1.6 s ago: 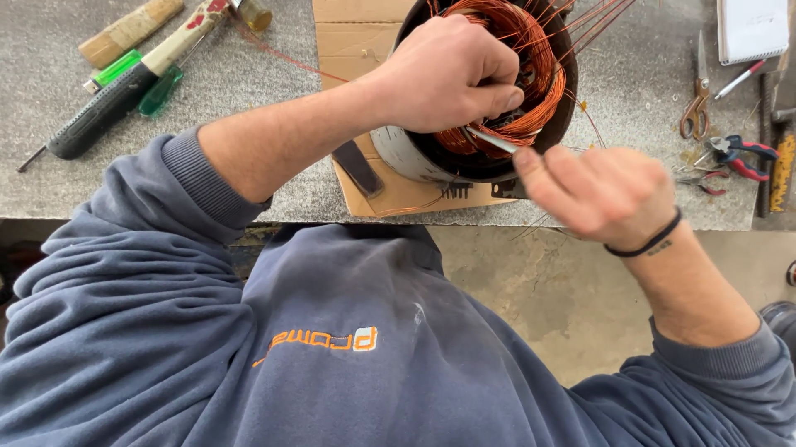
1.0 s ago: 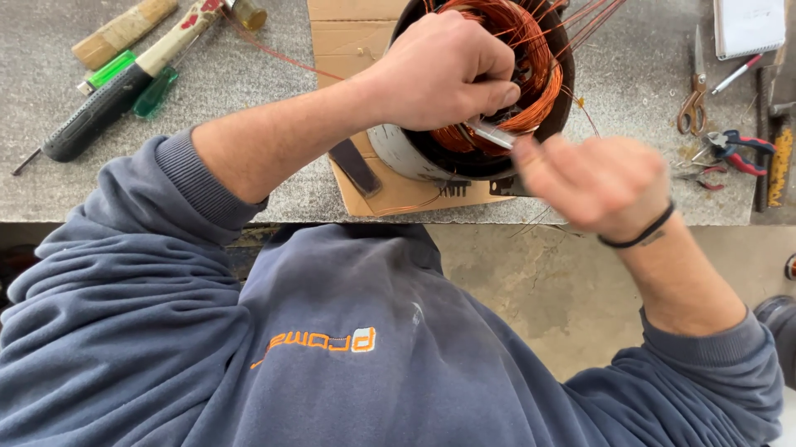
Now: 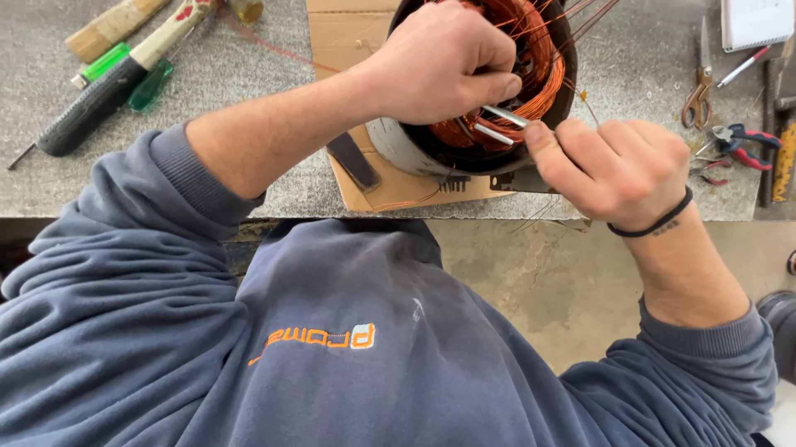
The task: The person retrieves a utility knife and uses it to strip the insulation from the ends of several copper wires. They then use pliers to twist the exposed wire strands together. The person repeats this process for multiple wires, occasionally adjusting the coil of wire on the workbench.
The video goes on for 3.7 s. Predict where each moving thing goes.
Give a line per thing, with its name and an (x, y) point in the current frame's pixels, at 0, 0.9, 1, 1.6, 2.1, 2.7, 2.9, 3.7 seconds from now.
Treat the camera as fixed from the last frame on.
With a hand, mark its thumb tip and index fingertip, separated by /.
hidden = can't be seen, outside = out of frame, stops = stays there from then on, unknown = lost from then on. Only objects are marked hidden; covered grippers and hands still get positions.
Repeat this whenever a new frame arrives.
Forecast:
motor stator with copper wire coils: (480, 75) (480, 75) (480, 75) (480, 75) (480, 75) (478, 86) (477, 84) (542, 112)
flat steel knife: (515, 120) (503, 130) (514, 121) (529, 258) (506, 234) (489, 187) (508, 189) (632, 202)
brown cardboard sheet: (363, 132) (363, 132) (363, 132) (363, 132) (363, 132) (390, 135) (381, 120) (436, 176)
dark rectangular sharpening stone: (352, 161) (352, 161) (352, 161) (352, 161) (352, 161) (366, 175) (390, 193) (468, 207)
left hand: (509, 87)/(473, 88) (510, 90)/(468, 89) (510, 91)/(467, 90) (396, 161)/(407, 149) (376, 9)/outside outside/(453, 16) (380, 31)/(424, 35) (546, 146)/(622, 133)
right hand: (536, 143)/(527, 138) (538, 142)/(525, 138) (541, 144)/(528, 139) (514, 251)/(535, 253) (495, 209)/(497, 206) (483, 176)/(514, 170) (502, 155)/(532, 147) (616, 214)/(640, 180)

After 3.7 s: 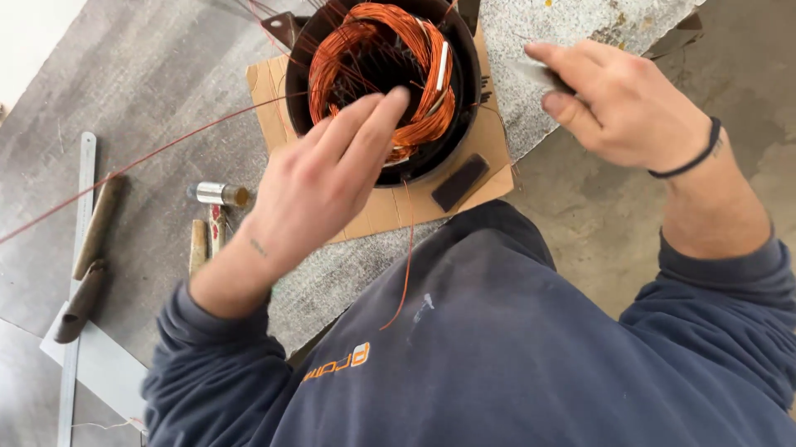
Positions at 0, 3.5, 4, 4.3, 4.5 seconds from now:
flat steel knife: (547, 77) hidden (462, 89) (498, 75) (609, 97)

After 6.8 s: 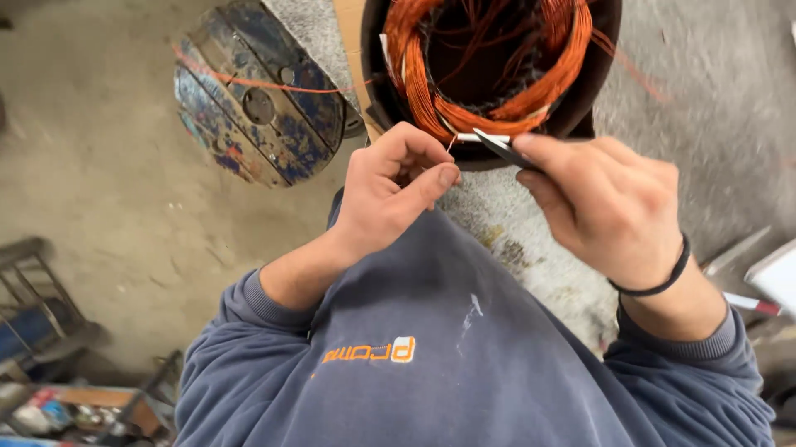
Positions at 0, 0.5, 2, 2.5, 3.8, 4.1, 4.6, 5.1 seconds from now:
flat steel knife: (507, 153) (453, 144) (497, 171) (444, 165) hidden hidden hidden (530, 154)
left hand: (450, 165)/(445, 158) (446, 167)/(448, 187) (445, 180)/(451, 200) (417, 175)/(418, 200) (436, 184)/(432, 203) (430, 181)/(427, 201) (434, 179)/(435, 200) (430, 177)/(434, 197)
right hand: (520, 164)/(528, 128) (493, 165)/(473, 139) (517, 203)/(512, 190) (451, 190)/(473, 179) (480, 178)/(483, 152) (492, 185)/(493, 161) (490, 196)/(497, 173) (522, 221)/(530, 204)

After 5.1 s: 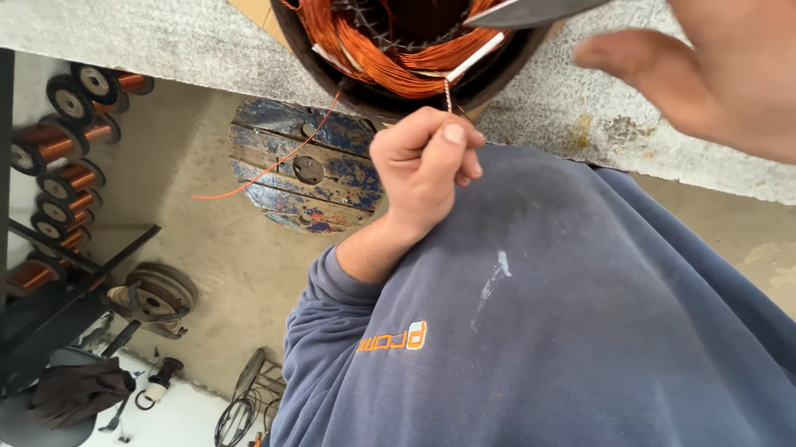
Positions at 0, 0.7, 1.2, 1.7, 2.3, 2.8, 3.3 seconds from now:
flat steel knife: (537, 10) (468, 77) hidden hidden hidden (499, 88) (460, 62)
left hand: (451, 122)/(472, 138) (452, 118)/(469, 138) (450, 115)/(466, 135) (448, 117)/(466, 135) (435, 123)/(454, 139) (438, 78)/(426, 55) (405, 52)/(400, 46)
right hand: (584, 92)/(580, 66) (560, 68)/(593, 60) (555, 110)/(585, 101) (532, 118)/(521, 147) (528, 132)/(549, 122) (513, 92)/(516, 70) (468, 71)/(467, 52)

